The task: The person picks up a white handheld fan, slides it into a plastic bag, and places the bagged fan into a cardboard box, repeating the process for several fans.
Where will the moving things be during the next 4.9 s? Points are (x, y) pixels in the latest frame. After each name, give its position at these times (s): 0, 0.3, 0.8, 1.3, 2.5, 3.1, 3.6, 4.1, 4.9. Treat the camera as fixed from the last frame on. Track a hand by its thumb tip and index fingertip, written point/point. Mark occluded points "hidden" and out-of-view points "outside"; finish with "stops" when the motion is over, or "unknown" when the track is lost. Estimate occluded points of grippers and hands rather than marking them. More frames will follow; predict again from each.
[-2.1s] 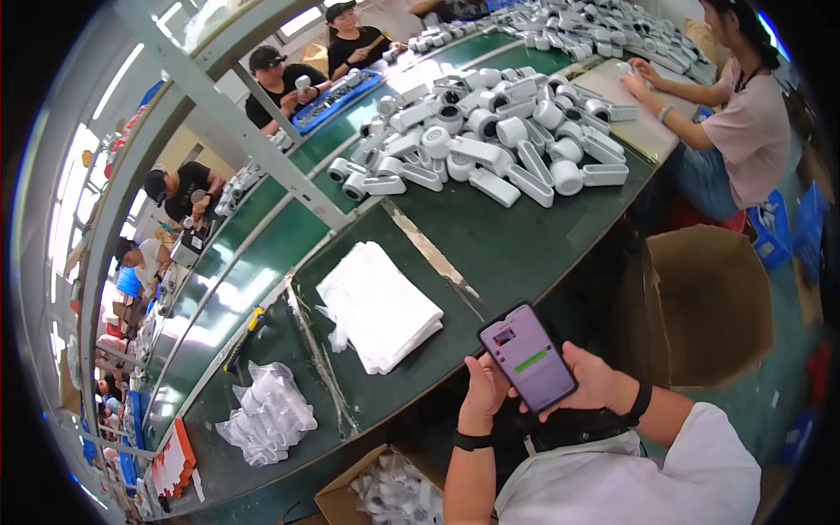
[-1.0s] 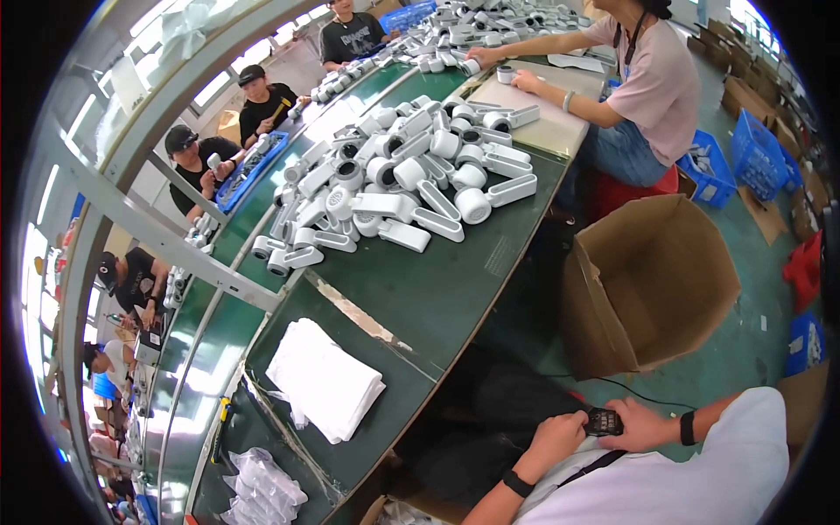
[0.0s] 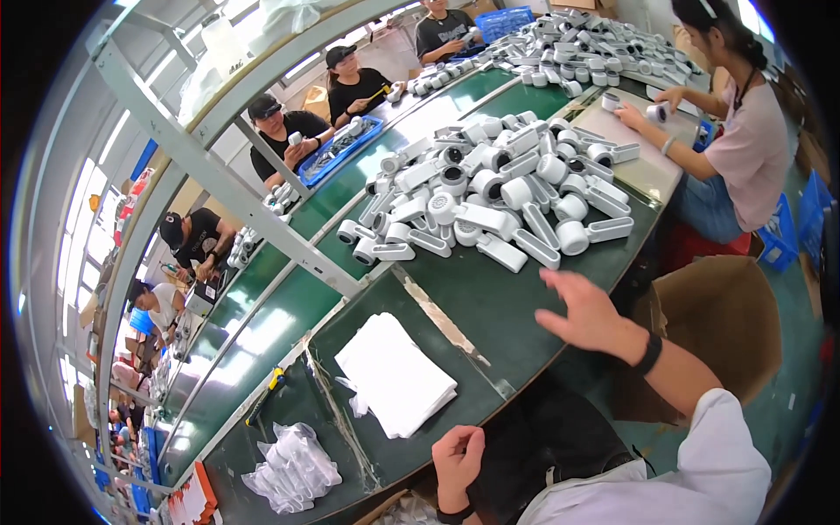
white handheld fan: (470, 214) (475, 208) (469, 270) (492, 331) (461, 329) (497, 350) (489, 404) (482, 375) (462, 387)
clear plastic bag: hidden hidden hidden (398, 362) (435, 383) (456, 383) (447, 392) (460, 358) (459, 378)
left hand: (478, 431)/(480, 431) (483, 419)/(484, 422) (481, 430)/(479, 429) (431, 396)/(423, 389) (421, 384)/(426, 380) (430, 384)/(429, 382) (444, 393)/(445, 388) (488, 408)/(485, 402) (473, 416)/(462, 389)
right hand: (543, 319)/(546, 273) (500, 228)/(502, 189) (514, 288)/(498, 286) (500, 366)/(490, 346) (455, 378)/(461, 349) (511, 382)/(507, 349) (515, 412)/(485, 376) (499, 392)/(491, 353) (495, 384)/(483, 367)

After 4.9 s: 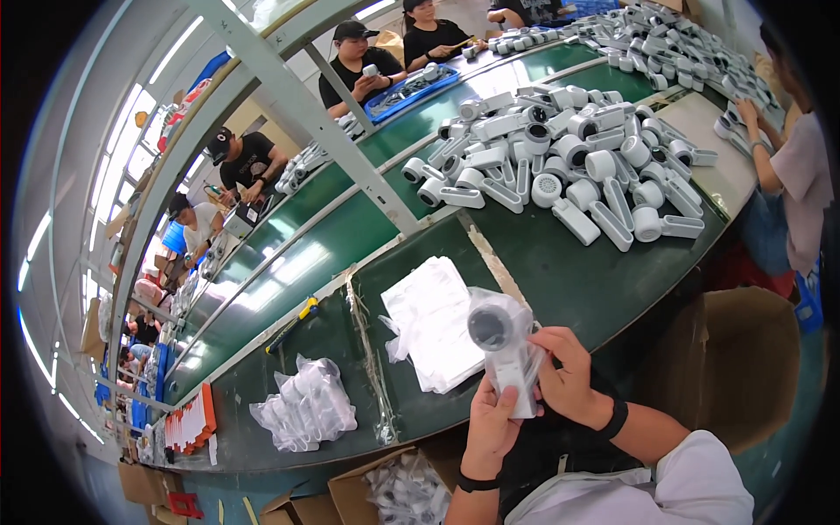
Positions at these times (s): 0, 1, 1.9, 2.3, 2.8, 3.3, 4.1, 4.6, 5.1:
white handheld fan: (507, 354) (353, 385) (351, 387) (351, 387) (350, 385) (355, 382) (367, 385) outside hidden
clear plastic bag: (504, 344) (352, 381) (352, 384) (352, 384) (351, 382) (356, 379) (370, 384) outside hidden
bunch of bagged white fans: (319, 400) (319, 400) (326, 393) (327, 393) (326, 388) (329, 380) (346, 376) (308, 516) (397, 507)
left hand: (512, 387)/(505, 357) (378, 411)/(350, 405) (352, 402)/(320, 397) (352, 400)/(318, 393) (348, 397)/(322, 397) (354, 393)/(329, 393) (371, 395)/(344, 388) (348, 522)/(322, 524) (412, 507)/(413, 522)
right hand: (541, 358)/(534, 337) (522, 369)/(521, 365) (515, 373)/(516, 370) (516, 373)/(516, 371) (515, 373)/(516, 372) (515, 372)/(516, 370) (519, 370)/(519, 368) (524, 366)/(522, 365) (532, 362)/(530, 361)

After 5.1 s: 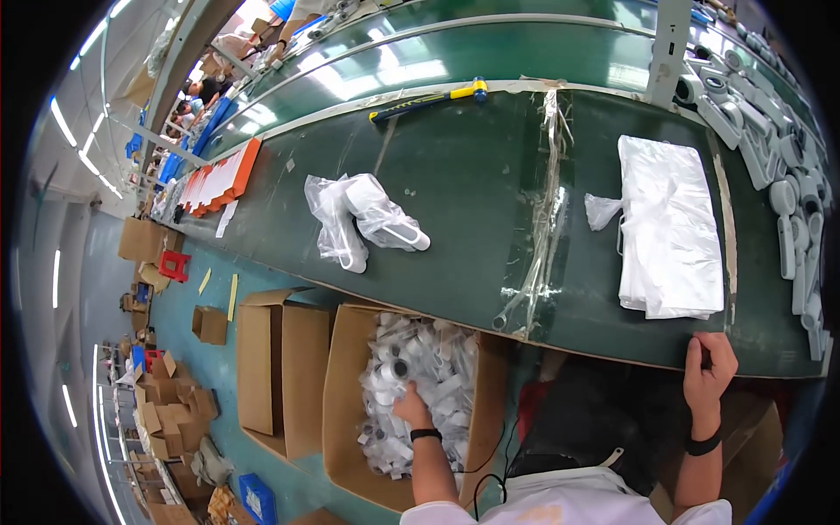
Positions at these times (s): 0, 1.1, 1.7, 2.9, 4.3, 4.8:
pair of bagged white fans: (360, 219) (360, 219) (357, 224) (429, 371) hidden hidden
white handheld fan: (800, 266) (800, 266) (800, 266) (800, 266) (804, 268) (786, 340)
left hand: (412, 381)/(398, 395) (336, 239)/(295, 229) (371, 245)/(324, 219) (444, 381)/(415, 377) (580, 263)/(577, 258) (658, 278)/(657, 270)
right hand: (697, 340)/(698, 337) (688, 340)/(692, 337) (682, 344)/(689, 342) (686, 342)/(690, 338) (791, 297)/(801, 291) (753, 392)/(766, 325)

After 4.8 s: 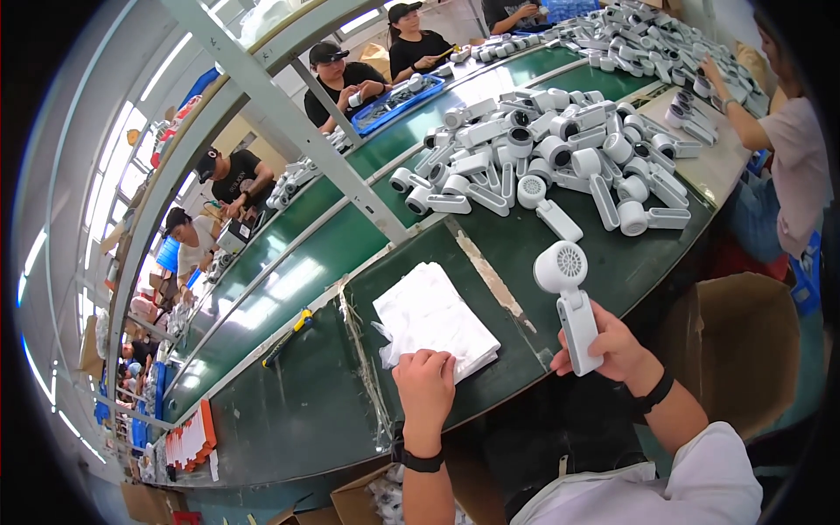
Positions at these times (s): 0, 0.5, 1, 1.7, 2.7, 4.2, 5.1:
white handheld fan: (571, 302) (526, 324) (520, 301) (555, 384) (524, 353) (341, 421) (317, 412)
clear plastic bag: (436, 322) (436, 325) (467, 349) (492, 344) (483, 336) (347, 413) (315, 410)
white handheld fan: (549, 211) (549, 211) (549, 211) (549, 211) (549, 211) (549, 211) (555, 275)
left hand: (451, 360)/(447, 355) (449, 346)/(445, 342) (449, 355)/(453, 352) (477, 346)/(478, 347) (494, 363)/(490, 359) (373, 434)/(361, 425) (462, 358)/(455, 352)
right hand: (589, 353)/(564, 302) (516, 375)/(520, 333) (505, 344)/(516, 315) (577, 396)/(556, 336) (533, 368)/(525, 332) (508, 367)/(507, 352) (569, 316)/(539, 289)

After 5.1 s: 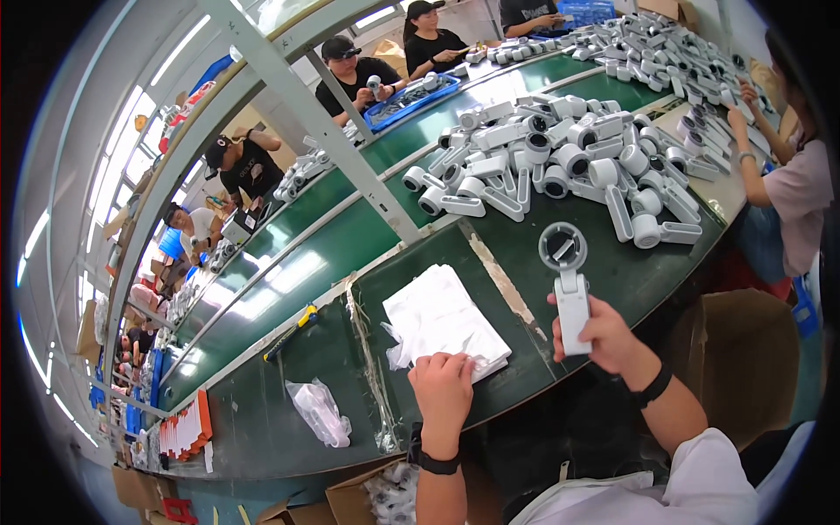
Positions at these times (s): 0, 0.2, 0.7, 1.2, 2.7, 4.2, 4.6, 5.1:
white handheld fan: (568, 285) (559, 307) (537, 311) (523, 322) (452, 402) (536, 335) (515, 306) (540, 322)
clear plastic bag: (446, 322) (446, 322) (446, 322) (446, 322) (446, 322) (449, 329) (461, 339) (476, 348)
left hand: (470, 363)/(463, 357) (465, 360)/(460, 357) (461, 362)/(455, 360) (460, 357)/(453, 352) (487, 420)/(464, 369) (463, 350)/(461, 349) (468, 355)/(465, 348) (469, 355)/(467, 351)
right hand: (580, 326)/(551, 297) (572, 323)/(545, 318) (544, 334)/(526, 322) (534, 342)/(514, 325) (495, 415)/(498, 363) (516, 386)/(519, 361) (502, 345)/(511, 325) (533, 361)/(540, 333)

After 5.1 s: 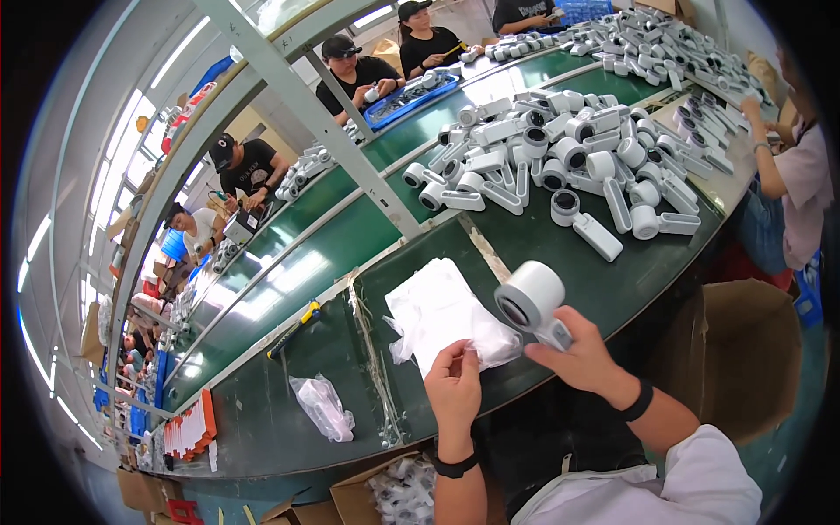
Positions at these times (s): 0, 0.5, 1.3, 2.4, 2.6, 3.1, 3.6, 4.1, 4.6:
white handheld fan: (541, 312) (531, 365) (523, 384) (504, 337) (475, 357) (359, 426) (305, 428) (303, 420) (303, 420)
clear plastic bag: (478, 340) (484, 338) (480, 343) (508, 340) (478, 354) (366, 416) (299, 423) (300, 416) (300, 416)
left hand: (471, 347)/(469, 343) (480, 354)/(480, 347) (469, 353)/(469, 348) (499, 385)/(490, 366) (491, 383)/(490, 358) (385, 442)/(373, 429) (320, 437)/(307, 442) (336, 434)/(323, 430) (465, 363)/(451, 352)
right hand: (535, 352)/(541, 325) (555, 385)/(527, 334) (551, 392)/(517, 320) (521, 342)/(511, 319) (496, 374)/(492, 343) (492, 407)/(490, 397) (512, 375)/(511, 369) (515, 372)/(512, 367) (570, 322)/(572, 308)

